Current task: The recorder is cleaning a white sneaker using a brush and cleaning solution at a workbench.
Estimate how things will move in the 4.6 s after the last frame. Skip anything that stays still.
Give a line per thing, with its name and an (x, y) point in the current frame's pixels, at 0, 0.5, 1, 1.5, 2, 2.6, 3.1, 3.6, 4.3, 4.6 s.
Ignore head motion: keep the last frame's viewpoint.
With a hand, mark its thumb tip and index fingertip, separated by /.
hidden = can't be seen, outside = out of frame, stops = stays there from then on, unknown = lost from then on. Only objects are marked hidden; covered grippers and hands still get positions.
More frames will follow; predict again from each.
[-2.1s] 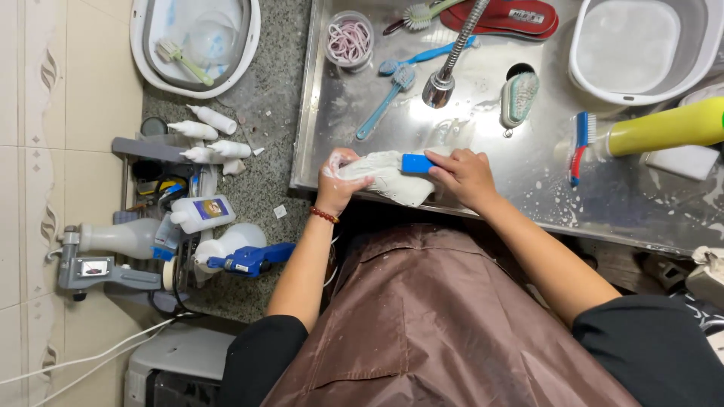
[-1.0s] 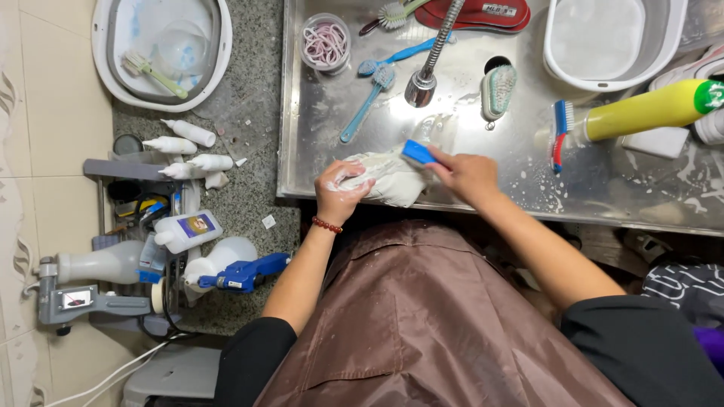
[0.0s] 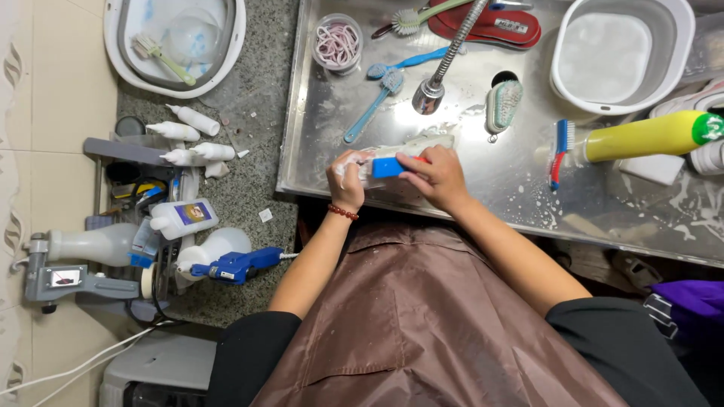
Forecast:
white sneaker: (396, 158) (412, 155) (419, 164) (419, 164) (418, 163) (415, 171) (416, 161) (415, 173) stops
blue scrub brush with red handle: (395, 167) (395, 164) (449, 149) (450, 129) (466, 126) (429, 138) (444, 140) (433, 158) (462, 138) (450, 140)
left hand: (354, 162)/(368, 157) (371, 165)/(365, 158) (402, 174)/(398, 156) (401, 170)/(397, 153) (398, 170)/(394, 154) (399, 170)/(393, 155) (396, 165)/(387, 151) (396, 170)/(391, 156) stops
right hand: (402, 184)/(397, 164) (405, 178)/(402, 157) (447, 155)/(445, 136) (443, 152)/(442, 135) (464, 141)/(462, 124) (434, 151)/(431, 134) (451, 152)/(443, 133) (451, 161)/(446, 144) (469, 149)/(470, 132) (454, 149)/(459, 131)

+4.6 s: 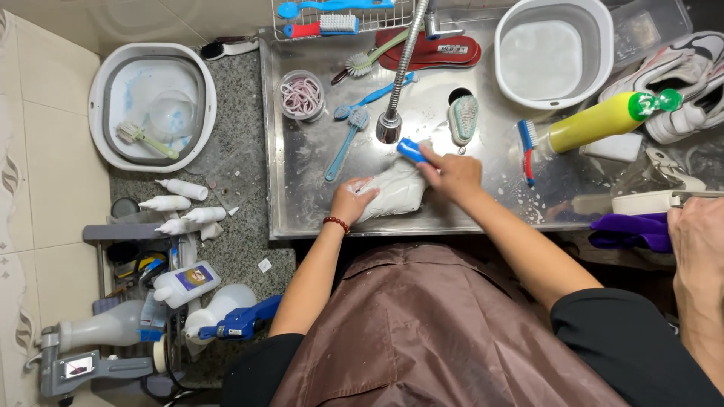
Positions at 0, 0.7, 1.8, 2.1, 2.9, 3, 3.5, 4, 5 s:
white sneaker: (394, 189) (405, 181) (408, 162) (405, 164) (397, 179) (396, 182) (419, 183) (405, 182) (397, 175)
blue scrub brush with red handle: (417, 154) (452, 155) (414, 196) (421, 209) (422, 211) (419, 209) (396, 210) (434, 200) (412, 204)
left hand: (378, 191)/(372, 180) (421, 158)/(399, 139) (411, 190)/(372, 158) (410, 188)/(372, 159) (401, 213)/(363, 174) (391, 221)/(368, 179) (393, 211)/(385, 180) (392, 211)/(388, 179) (393, 198)/(369, 170)
right hand: (423, 161)/(424, 144) (460, 157)/(454, 172) (415, 212)/(419, 183) (422, 219)/(425, 193) (428, 226)/(429, 203) (426, 224)/(425, 201) (414, 220)/(412, 197) (437, 223)/(438, 196) (419, 225)/(421, 200)

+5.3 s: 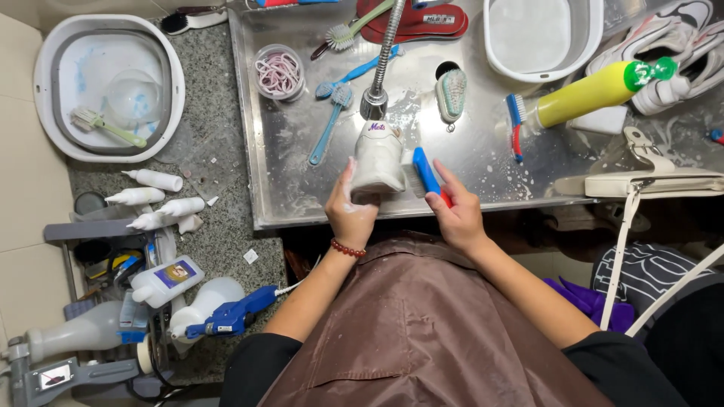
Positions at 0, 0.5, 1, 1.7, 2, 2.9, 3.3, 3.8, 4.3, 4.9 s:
white sneaker: (378, 159) (404, 181) (386, 152) (377, 165) (401, 157) (389, 181) (392, 182) (386, 168) (356, 168) (358, 168)
blue scrub brush with red handle: (428, 175) (441, 132) (423, 140) (399, 151) (408, 167) (417, 159) (404, 162) (395, 160) (398, 196) (397, 183)
left hand: (375, 190)/(351, 158) (392, 191)/(382, 174) (384, 171)/(369, 148) (380, 173)/(364, 155) (399, 182)/(378, 164) (412, 190)/(392, 182) (411, 189)/(391, 182) (373, 171)/(354, 167) (340, 174)/(323, 171) (342, 175)/(330, 156)
right hand: (424, 197)/(434, 165) (438, 153)/(444, 128) (424, 164)/(441, 125) (405, 177)/(412, 148) (425, 175)/(426, 148) (418, 189)/(412, 162) (414, 185)/(408, 162) (405, 189)/(397, 165) (398, 200)/(391, 188) (403, 200)/(402, 172)

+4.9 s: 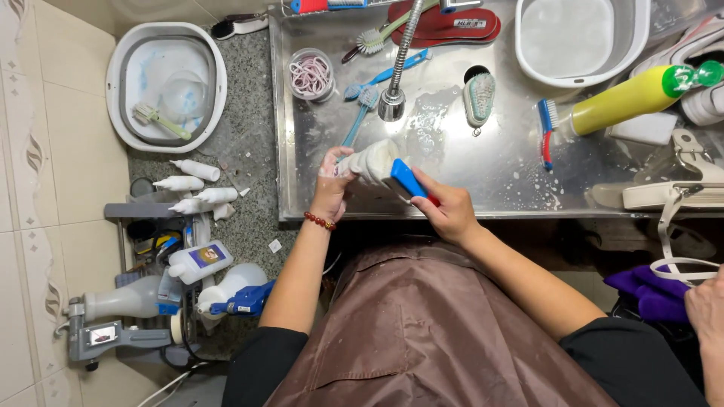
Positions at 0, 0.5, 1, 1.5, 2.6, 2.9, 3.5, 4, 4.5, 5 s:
white sneaker: (376, 165) (384, 194) (391, 181) (389, 183) (405, 198) (413, 196) (410, 187) (424, 161) (428, 171) (410, 161)
blue scrub brush with red handle: (411, 182) (400, 186) (400, 195) (403, 198) (421, 184) (434, 173) (445, 164) (458, 181) (444, 150) (441, 167)
left hand: (359, 171)/(350, 152) (388, 216)/(387, 162) (377, 210)/(390, 158) (377, 209)/(384, 158) (397, 219)/(416, 168) (403, 216)/(430, 170) (395, 215)/(417, 161) (426, 194)/(429, 133) (435, 193)/(427, 149) (422, 187)/(401, 131)
right hand: (416, 200)/(417, 172) (411, 193)/(409, 170) (410, 203)/(399, 184) (405, 215)/(394, 200) (439, 193)/(427, 173) (449, 194)/(429, 177) (450, 183)/(438, 162) (454, 192)/(461, 166) (448, 174)/(455, 147) (441, 189)/(446, 162)

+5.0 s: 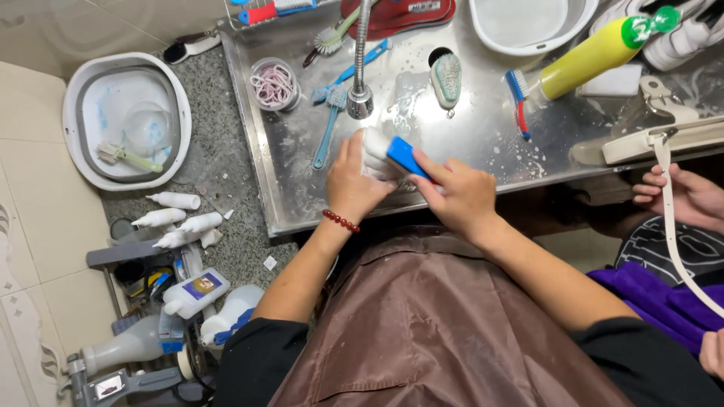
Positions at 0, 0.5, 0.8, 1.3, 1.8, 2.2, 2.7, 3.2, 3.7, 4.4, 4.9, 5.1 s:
white sneaker: (380, 158) (373, 169) (378, 188) (364, 193) (367, 179) (371, 195) (375, 199) (393, 177) (397, 172) (381, 184) (382, 166) (372, 144)
blue scrub brush with red handle: (409, 159) (393, 161) (379, 176) (374, 177) (384, 199) (384, 175) (368, 161) (389, 184) (369, 172) (409, 173) (404, 150) (411, 163)
left hand: (397, 182)/(365, 131) (387, 192)/(361, 141) (388, 210)/(367, 146) (377, 213)/(355, 160) (361, 209)/(340, 159) (372, 227)/(350, 175) (382, 225)/(360, 177) (381, 219)/(357, 168) (379, 216)/(355, 171) (373, 211)/(371, 166) (389, 191)/(375, 139) (380, 168)/(360, 119)
right hand: (414, 182)/(414, 154) (400, 183)/(396, 157) (392, 188)/(388, 164) (385, 196)/(377, 175) (392, 213)/(382, 196) (391, 187)/(387, 165) (381, 190)/(376, 168) (394, 202)/(388, 178) (375, 184)/(371, 161) (411, 191)/(410, 160) (409, 172)/(412, 142) (413, 178)/(413, 150)

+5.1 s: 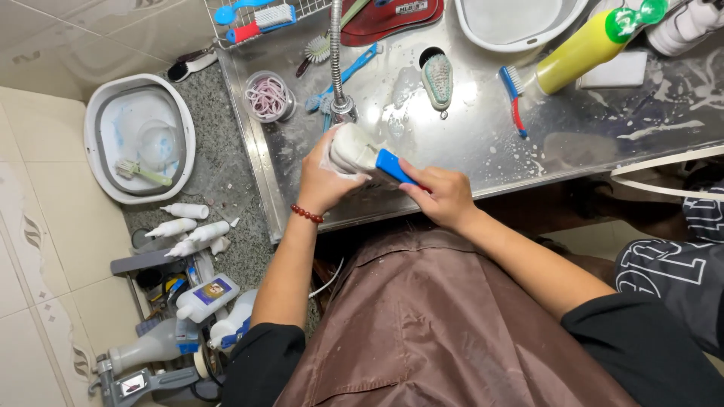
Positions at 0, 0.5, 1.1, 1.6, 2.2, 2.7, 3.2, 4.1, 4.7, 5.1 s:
white sneaker: (358, 151) (352, 166) (370, 188) (369, 190) (370, 190) (369, 189) (358, 188) (370, 184) stops
blue scrub brush with red handle: (397, 168) (374, 158) (371, 157) (403, 151) (397, 168) (411, 168) (386, 178) (375, 201) (378, 171) (393, 168)
left hand: (367, 175)/(345, 127) (366, 180)/(330, 135) (363, 192)/(329, 154) (353, 194)/(321, 156) (363, 193)/(327, 156) (358, 193)/(323, 157) (357, 207)/(326, 171) (360, 215)/(334, 172) (370, 217)/(340, 175) (367, 212)/(339, 172)
right hand: (400, 183)/(398, 156) (385, 179)/(382, 156) (383, 173)/(375, 151) (413, 161)/(406, 141) (409, 178)/(400, 158) (417, 178)/(410, 163) (401, 198)/(395, 183) (384, 207)/(374, 182) (390, 181)/(386, 157) (392, 188)/(387, 165)

